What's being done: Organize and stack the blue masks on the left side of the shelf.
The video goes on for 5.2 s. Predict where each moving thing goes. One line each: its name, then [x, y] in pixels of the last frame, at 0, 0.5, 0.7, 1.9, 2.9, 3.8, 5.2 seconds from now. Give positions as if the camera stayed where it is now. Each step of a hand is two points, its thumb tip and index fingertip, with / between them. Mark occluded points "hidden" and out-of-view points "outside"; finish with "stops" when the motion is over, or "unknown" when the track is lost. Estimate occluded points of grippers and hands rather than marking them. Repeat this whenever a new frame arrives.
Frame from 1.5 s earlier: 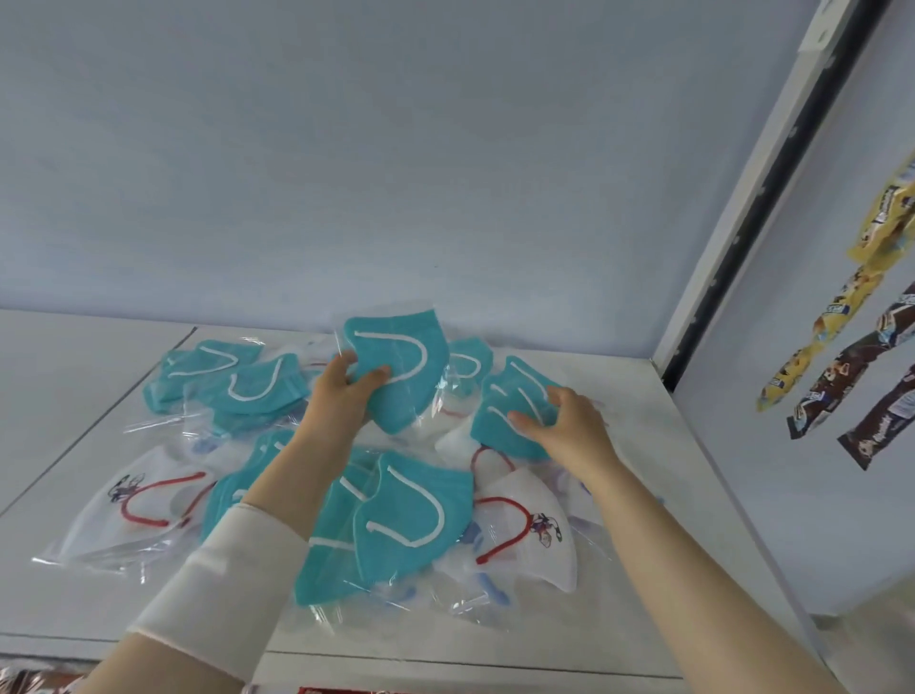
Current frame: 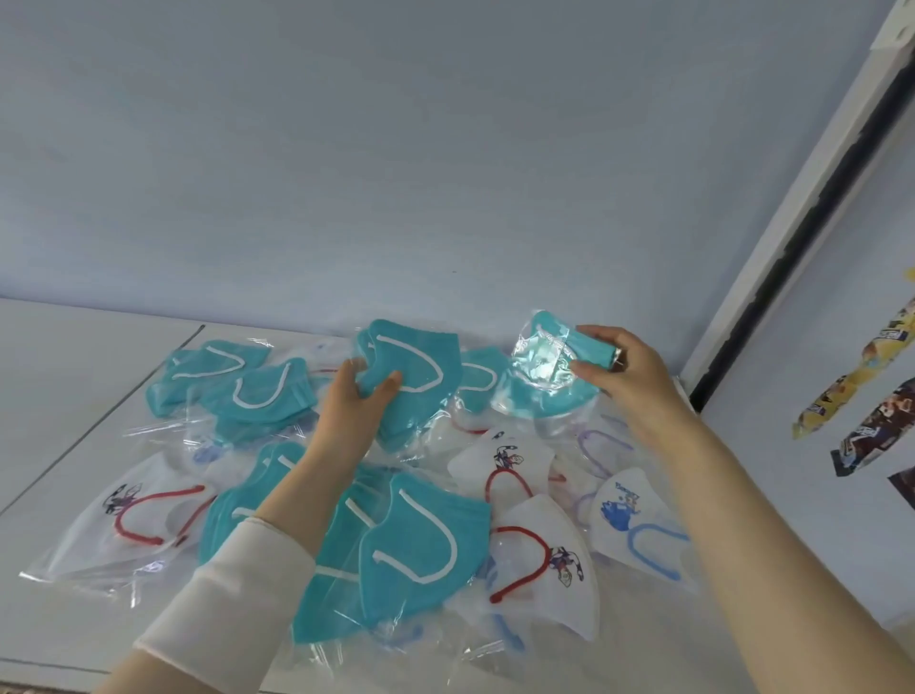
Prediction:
stack of teal masks: [410, 378] [435, 417] [294, 432] [193, 449] [170, 419] [200, 457] [158, 467]
teal mask in wrapper: [422, 544] [422, 544] [411, 558] [315, 536] hidden hidden hidden
teal mask in wrapper: [336, 558] [336, 558] [336, 558] [336, 558] [349, 535] hidden hidden
left hand: [396, 364]/[375, 355] [423, 416]/[407, 395] [290, 425]/[269, 413] [176, 440]/[171, 417] [159, 420]/[146, 390] [184, 468]/[175, 425] [139, 497]/[131, 444]
right hand: [566, 367]/[572, 333] [488, 393]/[526, 349] [416, 577]/[445, 453] [377, 519]/[400, 438] [367, 536]/[399, 435] [239, 433]/[270, 351] [183, 456]/[211, 369]

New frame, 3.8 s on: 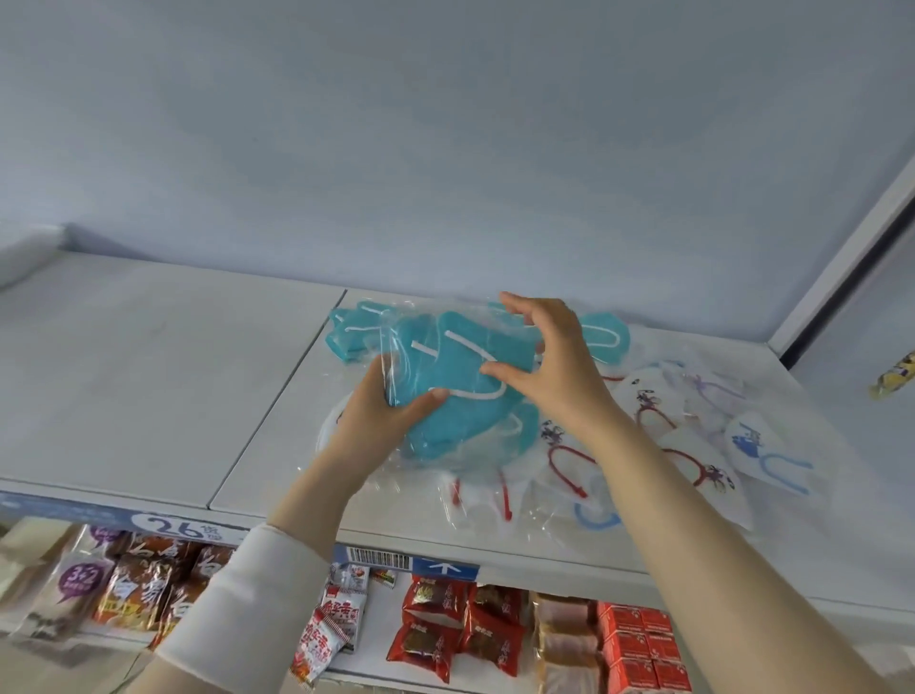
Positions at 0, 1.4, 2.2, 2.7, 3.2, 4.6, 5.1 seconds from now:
stack of teal masks: [450, 379] [415, 387] [346, 358] [542, 372] [590, 382] [419, 292] [129, 316]
teal mask in wrapper: [512, 434] [512, 434] [489, 400] hidden hidden hidden hidden
left hand: [443, 386]/[426, 354] [411, 407]/[393, 368] [336, 369]/[310, 350] [550, 400]/[515, 353] [587, 403]/[538, 318] [417, 275]/[393, 272] [112, 281]/[115, 289]
right hand: [482, 361]/[501, 297] [432, 379]/[449, 312] [481, 438]/[497, 342] [543, 425]/[560, 312] [601, 398]/[625, 353] [447, 320]/[444, 311] [137, 330]/[148, 331]

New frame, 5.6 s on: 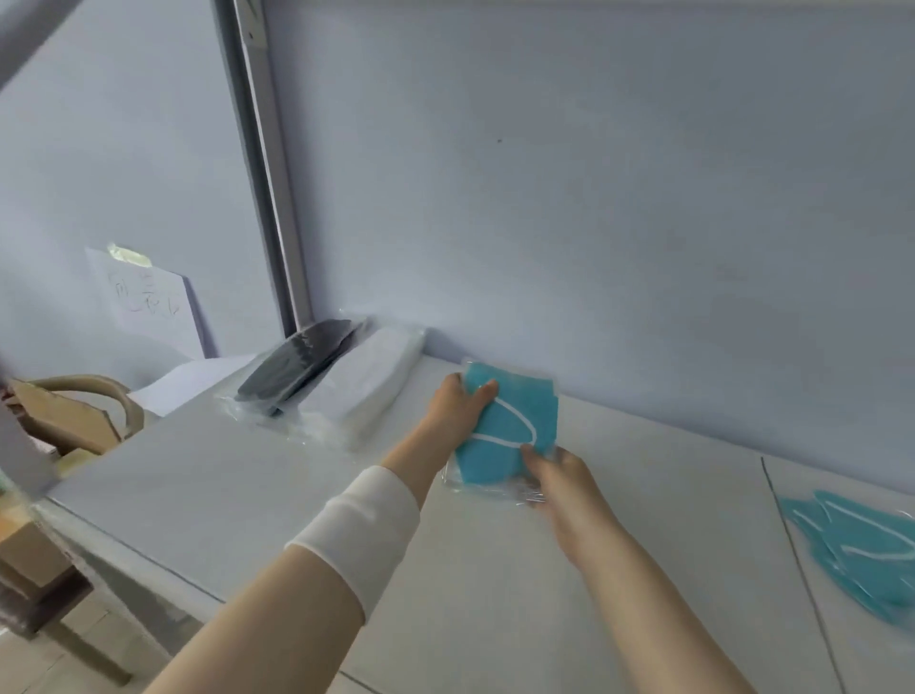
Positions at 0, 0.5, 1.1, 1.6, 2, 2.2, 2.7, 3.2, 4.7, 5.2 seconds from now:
stack of teal masks: [506, 426] [473, 390] [465, 387] [468, 388] [446, 379] stops
stack of teal masks: outside outside outside outside outside outside outside outside outside [912, 505]
left hand: [496, 379]/[481, 386] [458, 351]/[445, 360] [444, 352]/[423, 341] [452, 350]/[449, 312] [594, 401]/[610, 359] [774, 486]/[788, 431] outside outside outside outside
right hand: [521, 447]/[511, 440] [467, 404]/[472, 411] [468, 389]/[476, 409] [497, 370]/[523, 385] [635, 432]/[672, 399] [829, 519]/[874, 473] outside outside outside outside

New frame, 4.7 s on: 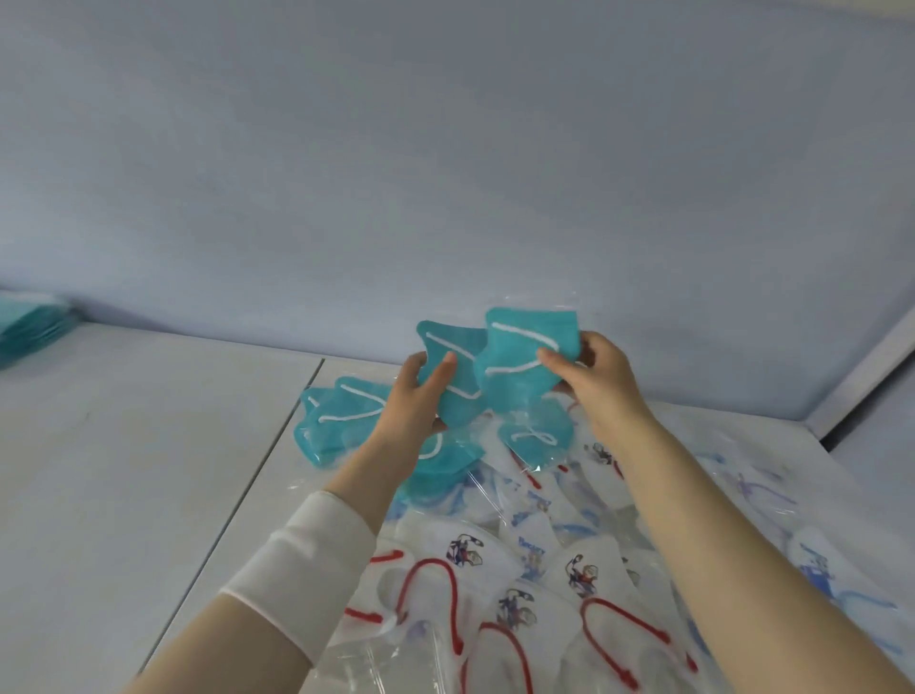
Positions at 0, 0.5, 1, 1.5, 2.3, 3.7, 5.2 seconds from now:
stack of teal masks: [457, 369] [397, 374] [404, 381] [388, 376] [357, 410] [302, 381] [192, 393]
teal mask in wrapper: [536, 434] [524, 429] [544, 409] hidden hidden hidden hidden
teal mask in wrapper: [440, 462] [440, 462] [440, 462] [440, 462] [440, 462] [372, 394] hidden
teal mask in wrapper: [340, 418] [340, 418] [340, 418] hidden hidden hidden [322, 419]
left hand: [452, 358]/[439, 354] [383, 374]/[381, 364] [388, 379]/[391, 369] [367, 375]/[359, 364] [317, 388]/[326, 388] [282, 384]/[280, 367] [170, 391]/[155, 375]
right hand: [534, 351]/[547, 340] [510, 430]/[565, 393] [553, 390]/[588, 356] [442, 370]/[467, 367] [374, 433]/[389, 378] [376, 390]/[380, 349] [301, 443]/[336, 364]

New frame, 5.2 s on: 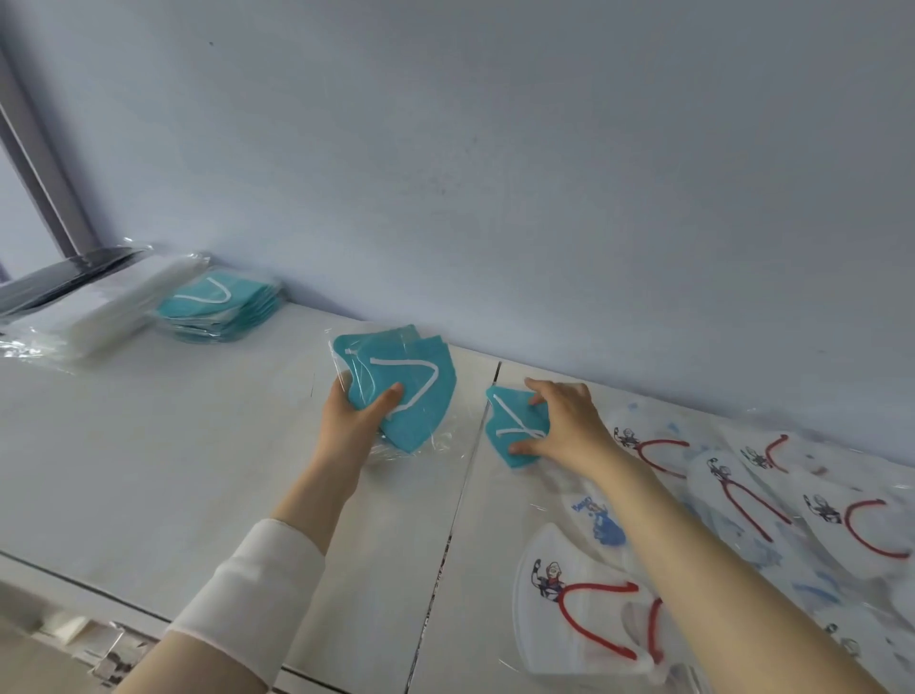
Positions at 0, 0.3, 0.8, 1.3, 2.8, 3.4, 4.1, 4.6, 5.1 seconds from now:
stack of teal masks: [400, 384] [399, 386] [465, 381] [838, 522] [578, 450] [172, 347] [172, 270] [184, 274] [185, 276]
left hand: [400, 382]/[382, 365] [403, 383]/[383, 366] [482, 392]/[457, 352] [766, 504]/[732, 439] [527, 377]/[507, 378] [188, 315]/[201, 318] [205, 248]/[172, 256] [205, 247]/[197, 241] [327, 300]/[354, 272]
right hand: [500, 446]/[527, 371] [498, 448]/[531, 372] [476, 444]/[514, 322] [813, 525]/[834, 487] [585, 453]/[578, 448] [244, 373]/[245, 372] [224, 290]/[240, 307] [239, 283]/[265, 307] [365, 348]/[409, 320]

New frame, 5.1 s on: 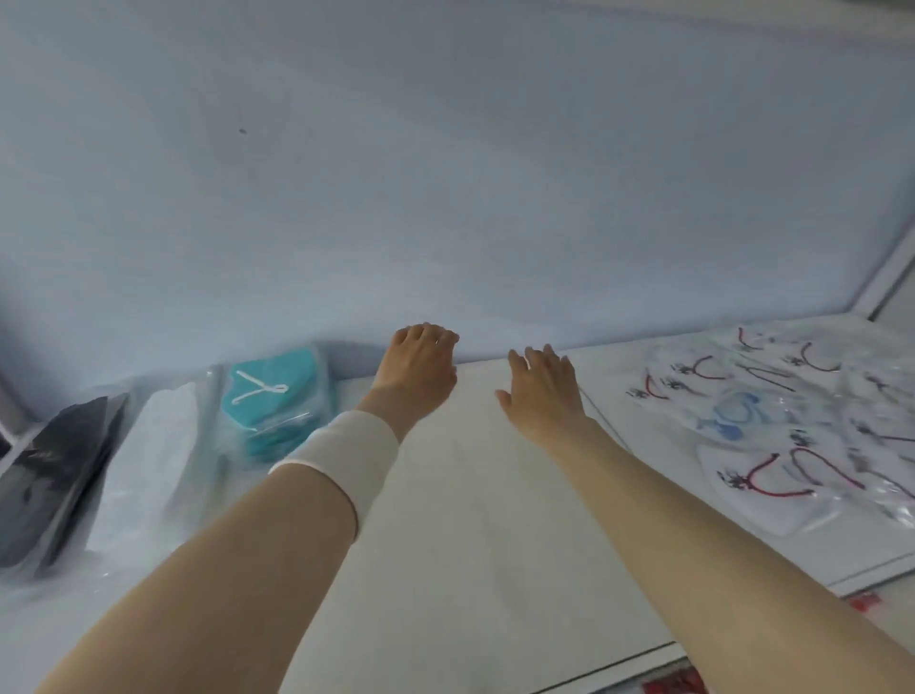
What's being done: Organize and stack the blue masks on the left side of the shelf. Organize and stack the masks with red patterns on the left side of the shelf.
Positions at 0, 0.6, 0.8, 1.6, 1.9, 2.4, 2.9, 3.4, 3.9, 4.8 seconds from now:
white masks with red loops: outside outside outside outside outside outside [880, 370] outside outside [873, 344]
white mask with red loops: [889, 391] [889, 391] [889, 391] [889, 391] [889, 391] [885, 391] [901, 356] outside outside hidden
white mask with red loops: hidden hidden hidden hidden hidden hidden hidden outside outside [895, 383]
left hand: [452, 355]/[455, 321] [860, 396]/[842, 361] [897, 387]/[878, 356] outside outside [848, 353]/[844, 356] [809, 368]/[781, 364] [871, 339]/[853, 341] [909, 348]/[895, 329] [810, 348]/[778, 345]
right hand: [497, 384]/[514, 345] [901, 424]/[906, 389] outside outside outside [903, 384]/[893, 352] outside outside outside [889, 377]/[872, 340]

